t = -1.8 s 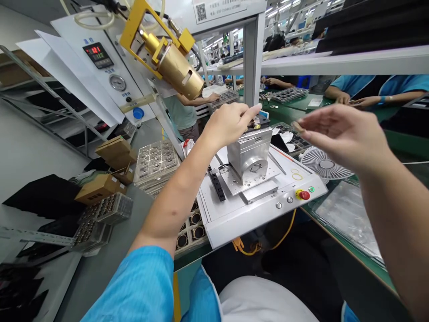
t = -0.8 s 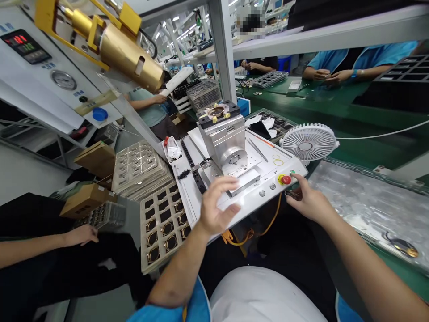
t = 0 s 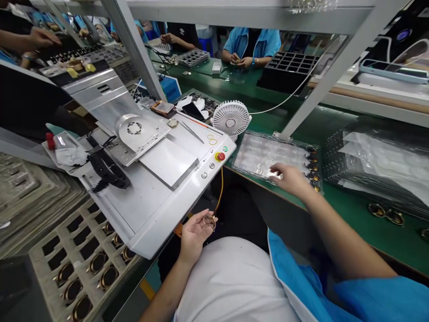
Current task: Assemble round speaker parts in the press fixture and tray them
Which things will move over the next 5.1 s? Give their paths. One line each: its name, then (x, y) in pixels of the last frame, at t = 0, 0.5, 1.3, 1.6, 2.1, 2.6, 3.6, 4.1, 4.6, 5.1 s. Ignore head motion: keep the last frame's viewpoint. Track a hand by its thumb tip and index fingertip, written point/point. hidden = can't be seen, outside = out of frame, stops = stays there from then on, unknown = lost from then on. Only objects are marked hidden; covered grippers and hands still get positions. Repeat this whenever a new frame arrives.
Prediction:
rose-gold round metal case: (209, 221) (217, 227) (205, 239) (203, 240) (194, 235) (211, 233) (196, 227) (199, 231) stops
black round disc with flex cable: (276, 174) (262, 185) (188, 210) (187, 214) (178, 213) (186, 207) (196, 225) (193, 234) stops
left hand: (212, 228)/(208, 211) (219, 234)/(218, 215) (205, 258)/(202, 207) (203, 257)/(196, 207) (193, 250)/(190, 205) (223, 245)/(201, 209) (200, 242)/(191, 220) (209, 245)/(193, 223) (209, 247)/(194, 222) (208, 242)/(193, 222)
right hand: (266, 179)/(266, 175) (264, 184)/(265, 189) (207, 202)/(196, 197) (208, 203)/(198, 207) (193, 164)/(201, 164) (195, 209)/(196, 201) (200, 224)/(210, 222) (198, 234)/(207, 221) (199, 233)/(207, 219) (192, 235)/(210, 227)

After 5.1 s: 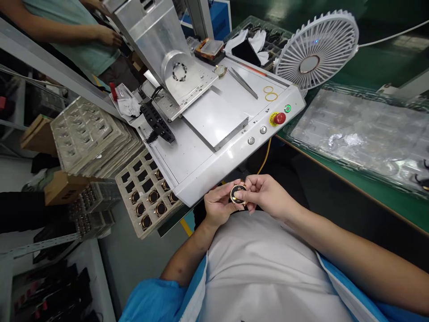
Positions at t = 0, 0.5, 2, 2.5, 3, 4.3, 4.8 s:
rose-gold round metal case: (238, 194) (222, 183) hidden hidden hidden hidden hidden
rose-gold round metal case: hidden hidden outside outside outside (297, 123) (283, 136)
rose-gold round metal case: hidden hidden hidden (153, 178) (146, 179) outside hidden
black round disc with flex cable: (238, 194) (222, 183) hidden hidden hidden hidden hidden
left hand: (244, 208)/(232, 185) (228, 194)/(221, 178) (235, 195)/(231, 186) (158, 177)/(162, 175) (154, 176)/(155, 183) outside (207, 173)/(217, 159)
right hand: (231, 197)/(249, 195) (230, 141)/(243, 142) unknown

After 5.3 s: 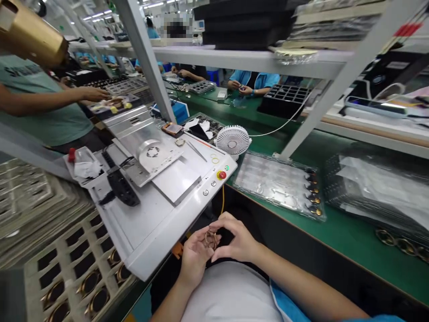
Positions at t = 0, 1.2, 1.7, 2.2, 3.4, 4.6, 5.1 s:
rose-gold round metal case: (210, 239) (211, 244) (213, 254) (198, 252) (212, 255) (197, 247) (199, 249)
black round disc with flex cable: hidden (280, 177) (212, 224) (201, 229) (205, 218) (197, 246) (198, 248)
left hand: (212, 248)/(209, 228) (218, 251)/(214, 233) (216, 274)/(212, 227) (196, 267)/(200, 228) (223, 272)/(205, 230) (204, 265)/(191, 236) (205, 265)/(191, 237)
right hand: (211, 269)/(209, 229) (274, 175)/(273, 169) (214, 221)/(208, 221) (204, 231)/(206, 241) (201, 220)/(202, 221) (194, 253)/(205, 238) (195, 253)/(204, 235)

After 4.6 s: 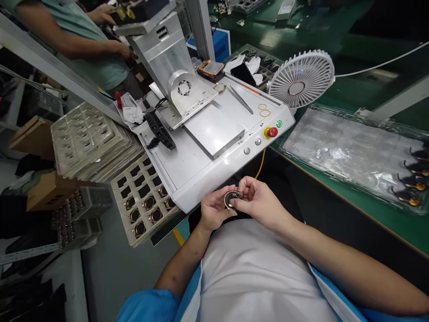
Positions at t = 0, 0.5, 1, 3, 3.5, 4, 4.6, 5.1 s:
rose-gold round metal case: hidden hidden hidden (170, 11) (170, 11) (170, 11) outside (281, 94)
rose-gold round metal case: hidden hidden hidden hidden (158, 194) (142, 186) (77, 22) outside
left hand: (237, 215)/(226, 189) (238, 215)/(226, 190) (240, 216)/(228, 193) (238, 208)/(233, 202) (169, 197)/(165, 198) (149, 188)/(147, 196) (113, 60)/(116, 67) (195, 31)/(173, 23)
right hand: (230, 204)/(242, 194) (231, 204)/(241, 191) (227, 205)/(244, 204) unknown

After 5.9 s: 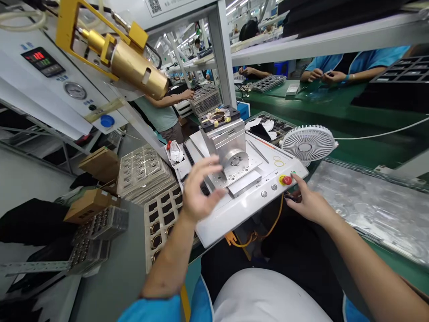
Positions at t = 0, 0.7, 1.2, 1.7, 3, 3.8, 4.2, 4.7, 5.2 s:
rose-gold round metal case: (294, 194) (268, 238) (264, 241) (264, 243) (251, 246) (267, 256) (264, 251) (249, 238) (252, 242)
black round disc with flex cable: hidden outside outside hidden (259, 221) (261, 211) (261, 216) (263, 226) (254, 237)
left hand: (229, 192)/(225, 168) (266, 246)/(263, 226) (269, 250)/(265, 233) (268, 252)/(264, 235) (248, 255)/(253, 222) (277, 277)/(264, 226) (274, 274)/(265, 231) (256, 257)/(246, 221) (259, 262)/(246, 230)
right hand: (285, 197)/(291, 174) (275, 250)/(273, 219) outside unknown

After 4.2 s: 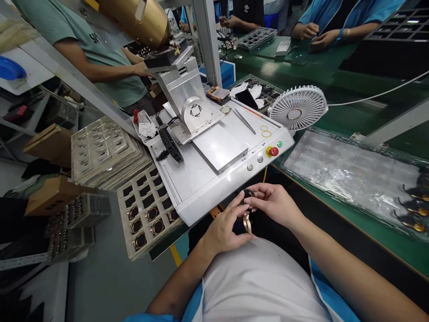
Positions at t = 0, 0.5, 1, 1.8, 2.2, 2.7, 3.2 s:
rose-gold round metal case: (247, 224) (233, 214) (237, 218) (235, 218) (232, 214) (231, 210) (232, 206)
black round disc with flex cable: (248, 194) (251, 207) (240, 221) (242, 218) (238, 214) (231, 217) (224, 209)
left hand: (256, 242)/(250, 205) (240, 231)/(231, 197) (244, 235)/(231, 207) (242, 235)/(227, 208) (238, 227)/(225, 205) (239, 226)/(227, 198) (243, 217)/(226, 190)
right hand: (243, 199)/(243, 194) (245, 206)/(252, 205) (233, 222)/(247, 212) (227, 222)/(241, 215) (224, 216)/(238, 215) (240, 143)/(254, 149) (229, 206)/(241, 211)

